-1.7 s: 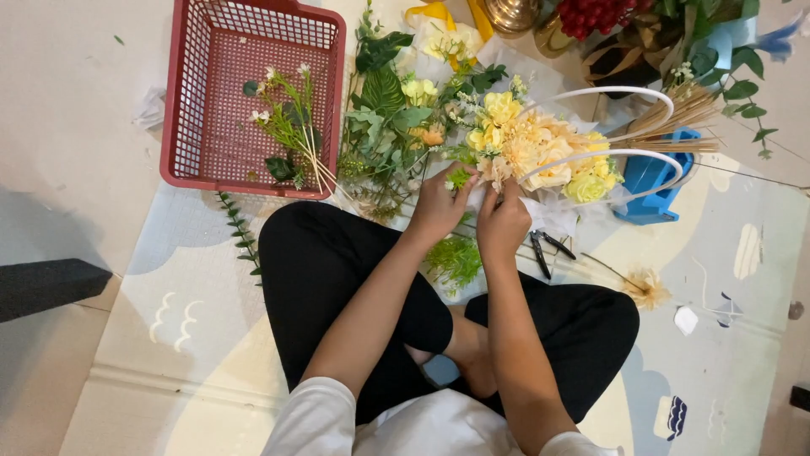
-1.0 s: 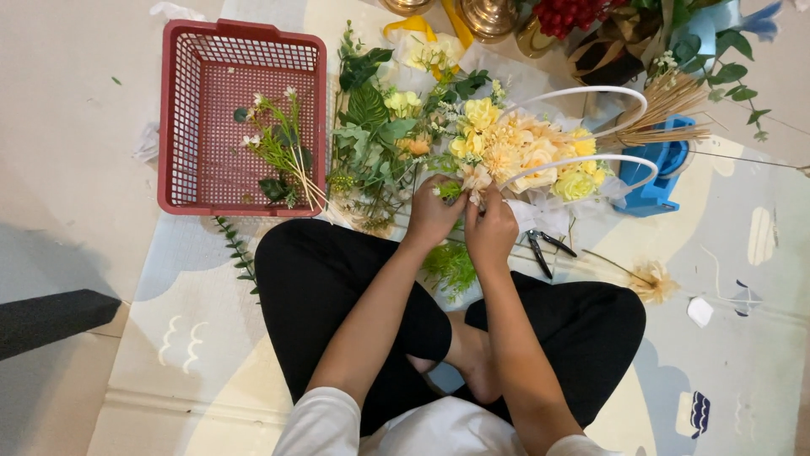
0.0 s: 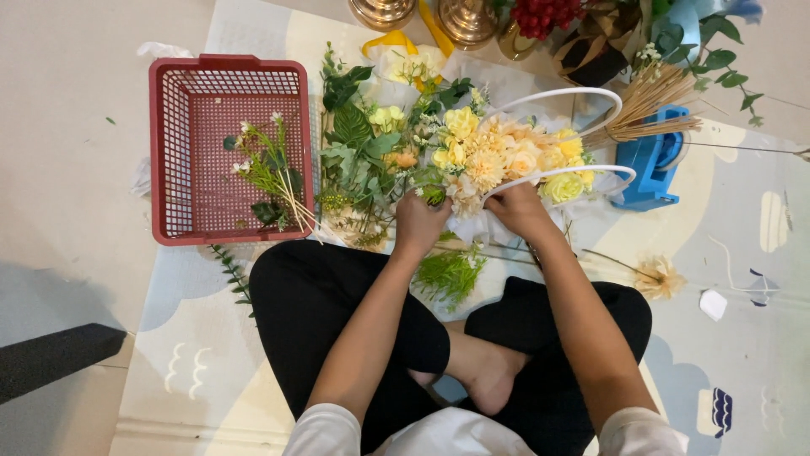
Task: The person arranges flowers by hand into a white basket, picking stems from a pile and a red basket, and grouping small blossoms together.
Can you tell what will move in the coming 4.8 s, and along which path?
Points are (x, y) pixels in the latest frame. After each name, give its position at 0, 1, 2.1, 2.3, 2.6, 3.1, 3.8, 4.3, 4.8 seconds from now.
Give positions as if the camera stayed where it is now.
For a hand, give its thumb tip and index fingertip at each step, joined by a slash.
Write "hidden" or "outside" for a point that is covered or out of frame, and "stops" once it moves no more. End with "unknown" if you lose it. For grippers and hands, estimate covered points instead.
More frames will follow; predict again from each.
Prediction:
left hand: (444, 196)/(433, 206) (444, 193)/(438, 217) (451, 193)/(440, 195) (453, 193)/(448, 197) (448, 187)/(441, 191) (448, 193)/(449, 199) (444, 198)/(442, 212) (445, 206)/(441, 199) (440, 185)/(421, 176)
right hand: (483, 201)/(484, 202) (486, 205)/(486, 203) (486, 202)/(494, 206) (490, 202)/(497, 206) (487, 204)/(496, 205) (493, 199)/(500, 204) (489, 202)/(495, 202) (484, 202)/(489, 201) (494, 217)/(487, 205)

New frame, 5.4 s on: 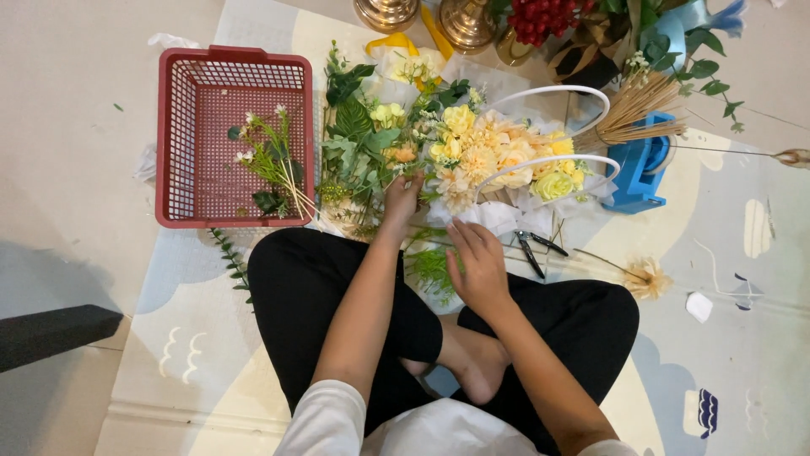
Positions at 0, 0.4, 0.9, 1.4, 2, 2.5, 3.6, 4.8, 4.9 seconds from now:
left hand: (417, 172)/(414, 178) (422, 169)/(420, 178) (428, 175)/(424, 175) (381, 181)/(367, 175) (426, 207)/(410, 173) (366, 192)/(359, 175) (415, 249)/(422, 245) (423, 244)/(435, 240) (423, 244)/(436, 239)
right hand: (448, 247)/(444, 224) (427, 229)/(420, 204) (426, 242)/(418, 211) (472, 275)/(465, 262) (493, 261)/(486, 254) (494, 259)/(489, 251) (507, 258)/(503, 249) (574, 240)/(575, 236) (568, 241)/(569, 237)

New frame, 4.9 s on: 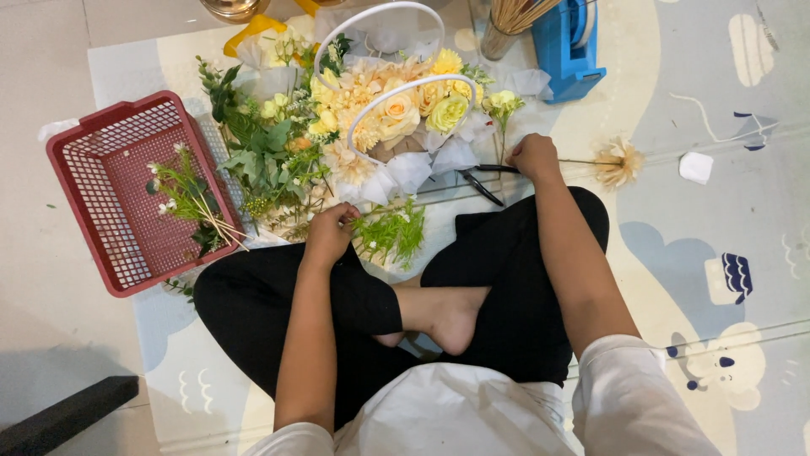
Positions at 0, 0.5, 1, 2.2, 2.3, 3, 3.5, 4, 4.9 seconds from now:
feathery green sprig: (368, 220) (366, 223) (358, 226) (357, 214) (357, 213) (355, 213) (350, 221) stops
thin wooden skewer: hidden hidden hidden hidden (526, 30) (528, 23) (561, 104) (504, 169) (409, 232)
left hand: (348, 226)/(358, 217) (349, 230)/(357, 219) (337, 226)/(343, 222) (347, 217)/(341, 201) (346, 216)/(338, 198) (344, 218)/(342, 204) (361, 222)/(359, 209) (378, 236)/(375, 222) (380, 229)/(381, 223)
right hand: (512, 159)/(514, 155) (524, 143)/(523, 146) (501, 165)/(500, 165) (516, 65)/(521, 47) (522, 44)/(526, 24) (544, 19)/(546, 19) (594, 114)/(589, 109) (536, 173)/(532, 169) (421, 235)/(427, 230)

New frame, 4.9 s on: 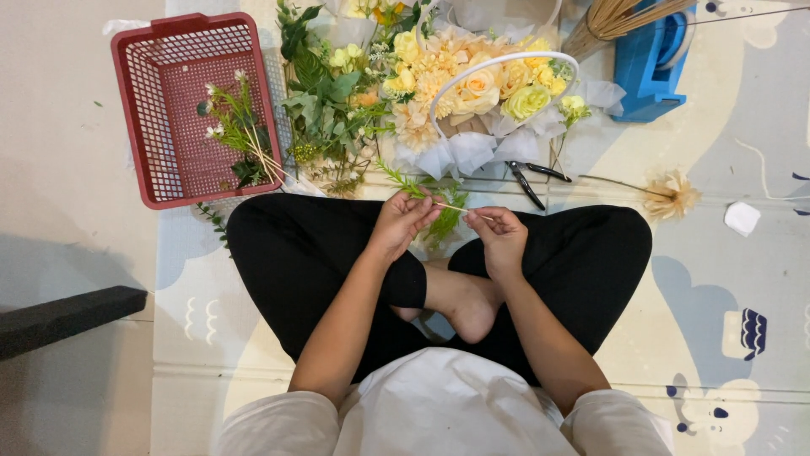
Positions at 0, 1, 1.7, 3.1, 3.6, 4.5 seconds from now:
feathery green sprig: (404, 182) (413, 185) (419, 184) (408, 187) (416, 183) (293, 153)
thin wooden skewer: (458, 209) (445, 217) (446, 227) (441, 229) (439, 232) (360, 158)
left hand: (431, 199)/(432, 194) (438, 204)/(433, 204) (444, 212)/(440, 207) (443, 215)/(445, 218) (444, 222)/(446, 227) (328, 157)/(334, 160)
right hand: (470, 215)/(476, 211) (453, 223)/(449, 220) (450, 231)/(447, 236) (445, 232)/(446, 242) (444, 236)/(438, 243) (420, 149)/(430, 140)

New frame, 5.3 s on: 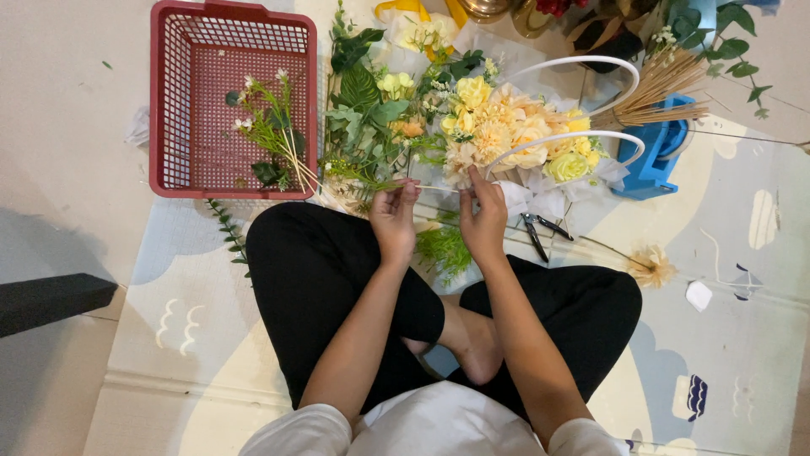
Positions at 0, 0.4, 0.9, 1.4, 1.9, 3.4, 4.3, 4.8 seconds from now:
feathery green sprig: (362, 179) (363, 180) (372, 194) (375, 194) (377, 193) (396, 185) (435, 194) (445, 201)
left hand: (411, 185)/(408, 182) (411, 187)/(411, 186) (416, 189)/(413, 190) (415, 188)/(416, 191) (418, 188)/(419, 191) (432, 182)/(431, 182) (460, 187)/(459, 184) (459, 188)/(460, 179)
right hand: (466, 193)/(472, 168) (461, 175)/(471, 174) (471, 170)/(476, 169) (464, 185)/(475, 159) (466, 191)/(482, 154) (462, 179)/(476, 152) (501, 208)/(503, 198) (491, 178)/(492, 185)

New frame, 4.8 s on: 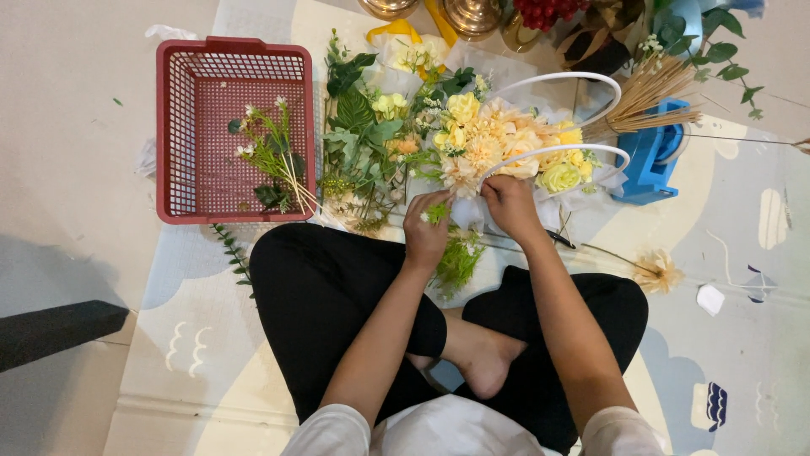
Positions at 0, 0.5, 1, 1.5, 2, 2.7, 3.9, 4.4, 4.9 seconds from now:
feathery green sprig: (435, 212) (430, 204) (432, 207) (434, 206) (439, 206) (432, 202) (442, 189) (439, 192) (456, 182)
left hand: (449, 198)/(449, 190) (456, 191)/(452, 191) (455, 197)/(455, 189) (450, 204)/(444, 211) (457, 195)/(457, 193) (456, 194)/(454, 189) (453, 193)/(450, 201) (448, 199)/(447, 196) (454, 190)/(454, 194)
right hand: (482, 187)/(483, 194) (484, 186)/(488, 185) (478, 185)/(478, 169) (475, 184)/(476, 166) (472, 184)/(473, 164) (471, 185)/(471, 163) (476, 182)/(476, 164) (475, 186)/(474, 168) (478, 187)/(475, 172)

